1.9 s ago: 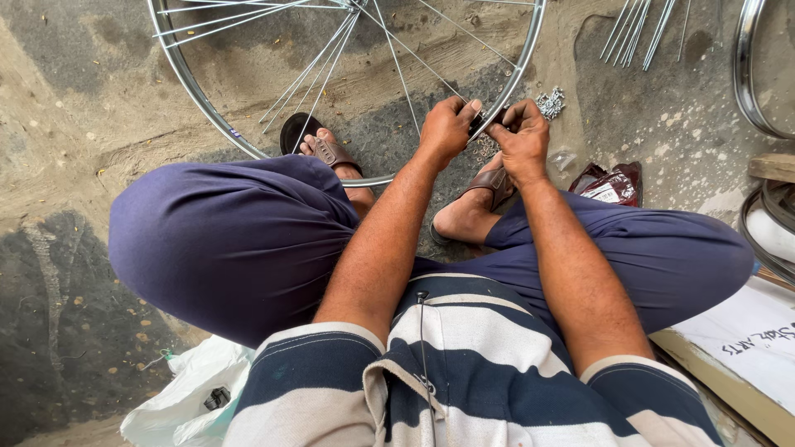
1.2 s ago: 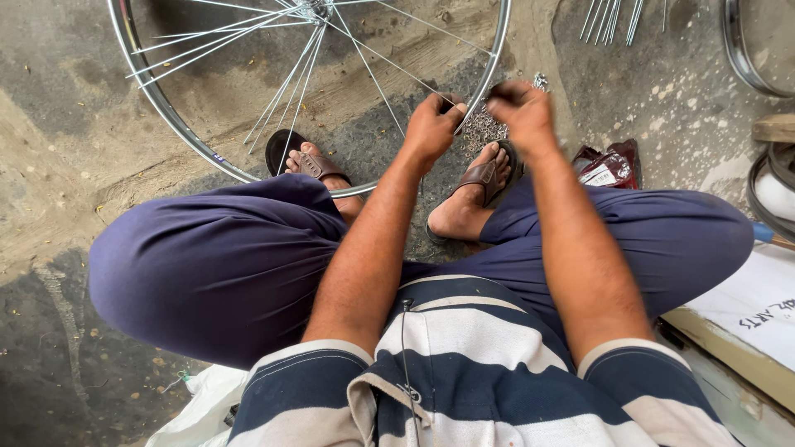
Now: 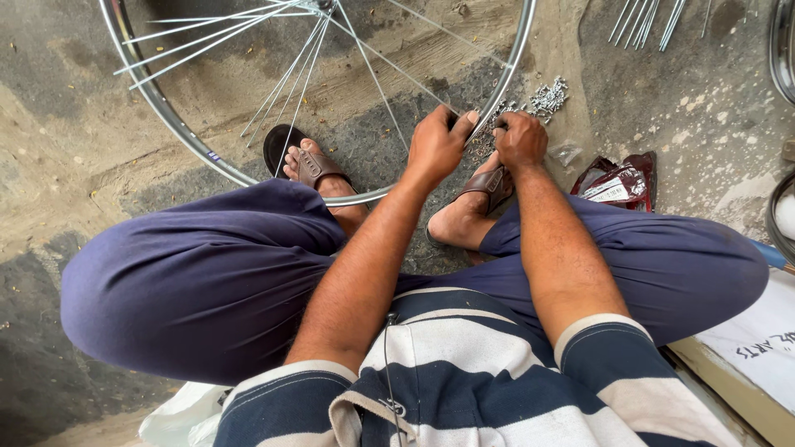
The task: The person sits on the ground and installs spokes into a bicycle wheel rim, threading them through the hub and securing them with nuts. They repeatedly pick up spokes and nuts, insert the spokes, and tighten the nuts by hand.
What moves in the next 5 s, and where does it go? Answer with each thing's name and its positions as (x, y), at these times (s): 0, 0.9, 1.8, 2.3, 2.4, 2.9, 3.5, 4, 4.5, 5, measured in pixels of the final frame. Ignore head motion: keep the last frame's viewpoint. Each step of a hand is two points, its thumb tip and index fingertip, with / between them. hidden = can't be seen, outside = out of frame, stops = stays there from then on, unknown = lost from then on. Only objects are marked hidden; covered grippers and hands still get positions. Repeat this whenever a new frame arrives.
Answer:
bicycle wheel with silver rim, hub and spokes: (318, 19) (310, 11) outside (301, 0) (295, 2) (299, 3) (316, 46) (309, 60) (310, 57) (302, 7)
thin steel spoke: (395, 67) (391, 67) (387, 67) (386, 64) (383, 66) (381, 62) (381, 62) (387, 62) (387, 60) (383, 47)
left hand: (470, 117)/(453, 129) (468, 112)/(456, 110) (464, 118)/(457, 118) (461, 116)/(454, 117) (460, 116)/(459, 113) (456, 113)/(446, 119) (436, 120)/(437, 119) (434, 108)/(426, 112) (436, 107)/(430, 110) (451, 120)/(436, 101)
right hand: (497, 131)/(499, 125) (515, 118)/(516, 109) (507, 102)/(511, 107) (520, 87)/(521, 84) (518, 91)/(521, 88) (483, 109)/(486, 99) (501, 90)/(505, 79) (453, 140)/(469, 131) (455, 139)/(473, 135) (457, 130)/(460, 125)

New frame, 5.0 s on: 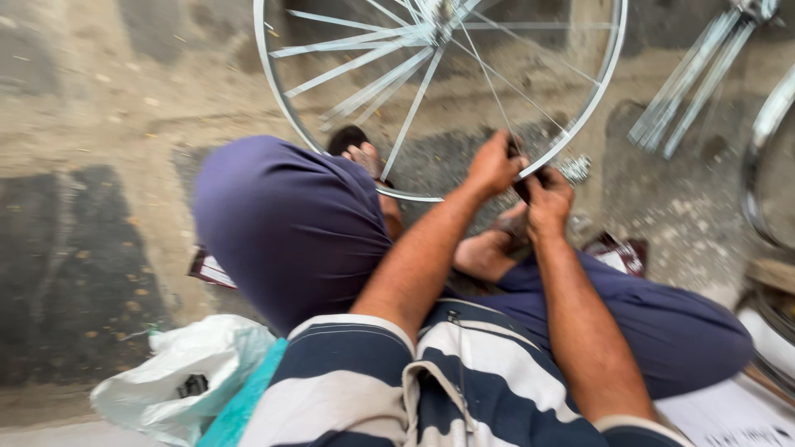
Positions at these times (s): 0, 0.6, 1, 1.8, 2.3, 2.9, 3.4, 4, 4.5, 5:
bicycle wheel with silver rim, hub and spokes: (439, 31) (443, 27) (446, 24) (454, 29) (453, 29) (461, 35) (465, 28) (472, 41) (470, 34) (462, 36)
thin steel spoke: (489, 84) (484, 84) (486, 84) (492, 88) (494, 88) (504, 112) (501, 104) hidden hidden hidden
left hand: (525, 161)/(516, 141) (525, 162)/(511, 141) (527, 164)/(509, 142) (524, 153)/(508, 141) (532, 161)/(513, 140) (392, 90)/(388, 79) (514, 141)/(486, 116) (431, 93)/(432, 103) (430, 52)/(431, 54) (425, 35)/(428, 29)
right hand: (527, 170)/(529, 167) (521, 176)/(529, 171) (522, 178)/(529, 172) (523, 180)/(531, 174) (528, 177)/(532, 173) (539, 170)/(557, 163) (531, 174)/(539, 167) (543, 169)/(552, 165) (538, 163)/(552, 163) (533, 169)/(550, 164)

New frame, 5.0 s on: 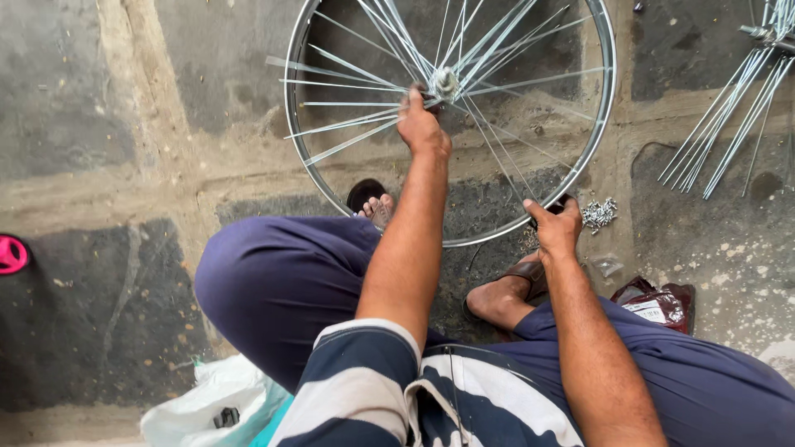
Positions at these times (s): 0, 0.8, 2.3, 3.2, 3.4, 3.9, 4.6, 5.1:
bicycle wheel with silver rim, hub and spokes: (447, 87) (448, 98) (464, 97) (462, 98) (461, 98) (463, 96) (453, 95) (449, 97)
thin steel spoke: hidden (473, 153) (495, 152) (494, 150) (493, 152) (490, 153) stops
left hand: (412, 89)/(416, 84) (502, 175)/(507, 176) (538, 202)/(531, 211) (536, 200)/(530, 208) (537, 202)/(530, 210) (537, 214)/(528, 212) (540, 218)/(544, 210) (537, 215)/(541, 208)
right hand: (528, 203)/(547, 197) (515, 207)/(546, 188) (563, 217)/(566, 210) (566, 218)/(569, 212) (566, 217)/(567, 211) (565, 203)/(566, 208) (556, 211)/(554, 212) (545, 220)/(547, 213)

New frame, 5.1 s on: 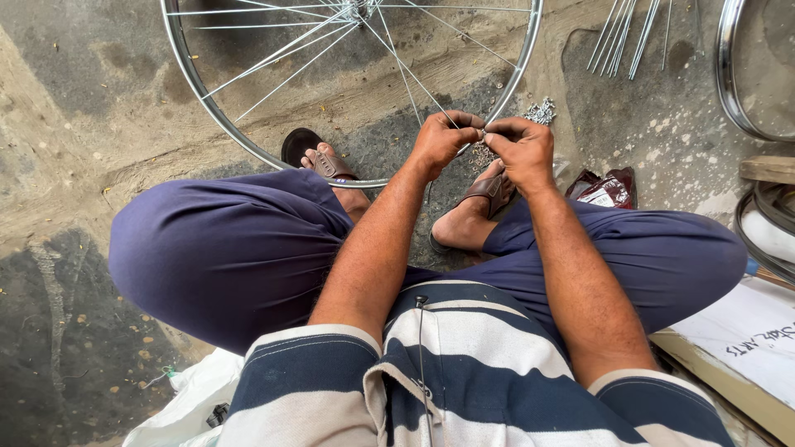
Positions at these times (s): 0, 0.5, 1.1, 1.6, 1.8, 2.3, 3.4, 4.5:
bicycle wheel with silver rim, hub and spokes: (353, 15) (352, 18) (352, 25) (353, 23) (348, 19) (358, 22) (364, 12) outside
small silver spoke nut: hidden hidden hidden hidden hidden hidden (537, 111) (552, 76)
left hand: (479, 134)/(482, 126) (470, 123)/(480, 120) (476, 108)/(468, 130) (474, 110)/(469, 130) (480, 118)/(479, 120) stops
right hand: (487, 137)/(488, 129) (488, 137)/(491, 127) (488, 137)/(504, 131) (486, 131)/(502, 126) (483, 131)/(485, 127) (510, 134)/(515, 125) (536, 117)/(532, 111) (565, 72)/(567, 68)

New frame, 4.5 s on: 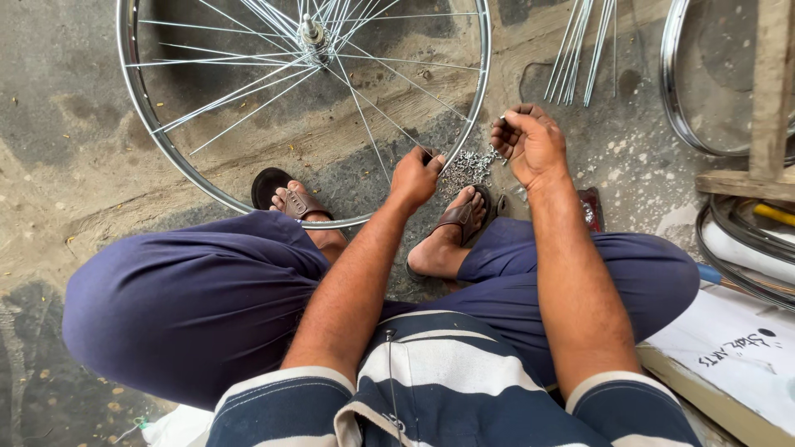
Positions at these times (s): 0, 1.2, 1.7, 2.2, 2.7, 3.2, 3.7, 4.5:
bicycle wheel with silver rim, hub and spokes: (311, 50) (305, 63) (307, 66) (308, 64) (307, 65) (314, 90) (306, 108) (298, 65)
thin steel spoke: (375, 108) (370, 113) (371, 115) (372, 114) (370, 115) (372, 119) (379, 114) (367, 93)
small silver spoke nut: (502, 119) (465, 155) (466, 156) (462, 157) hidden hidden hidden hidden
left hand: (442, 157)/(433, 160) (438, 163)/(431, 166) (437, 163)/(425, 170) (437, 163)/(426, 170) (436, 162)/(427, 169) (415, 171)/(412, 176) (425, 157)/(418, 160) (432, 159)/(424, 153)
right hand: (513, 115)/(514, 111) (469, 154)/(469, 153) (472, 153)/(470, 152) (468, 157)/(466, 154) (452, 158)/(453, 152) (469, 131)/(469, 122) (440, 178)/(454, 165) (436, 174)/(444, 167)

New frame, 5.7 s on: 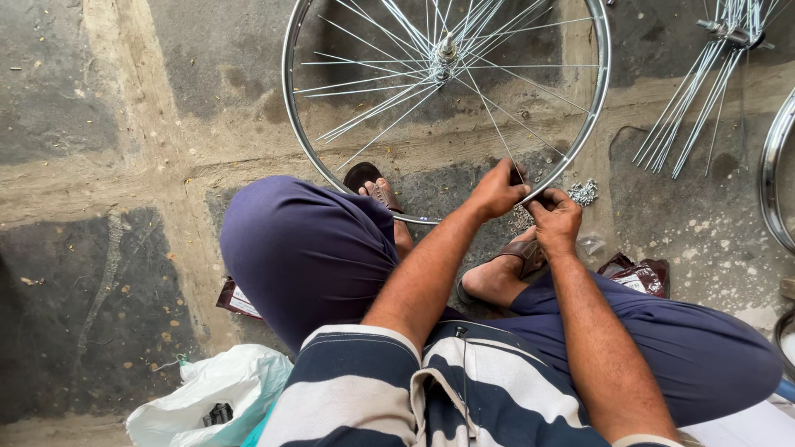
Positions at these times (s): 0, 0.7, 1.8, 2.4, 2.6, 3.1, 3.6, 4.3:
left hand: (530, 187)/(518, 172) (532, 187)/(516, 171) (534, 181)/(515, 176) (408, 104)/(413, 87) (442, 121)/(448, 106) (445, 123)/(439, 126) (461, 108)/(465, 69) (465, 105)/(458, 113)
right hand: (530, 199)/(532, 193) (529, 200)/(534, 193) (541, 190)/(541, 187) (525, 184)/(539, 181) (528, 181)/(543, 181) (543, 169)/(558, 173) (535, 174)/(552, 174) (548, 166)/(563, 160)

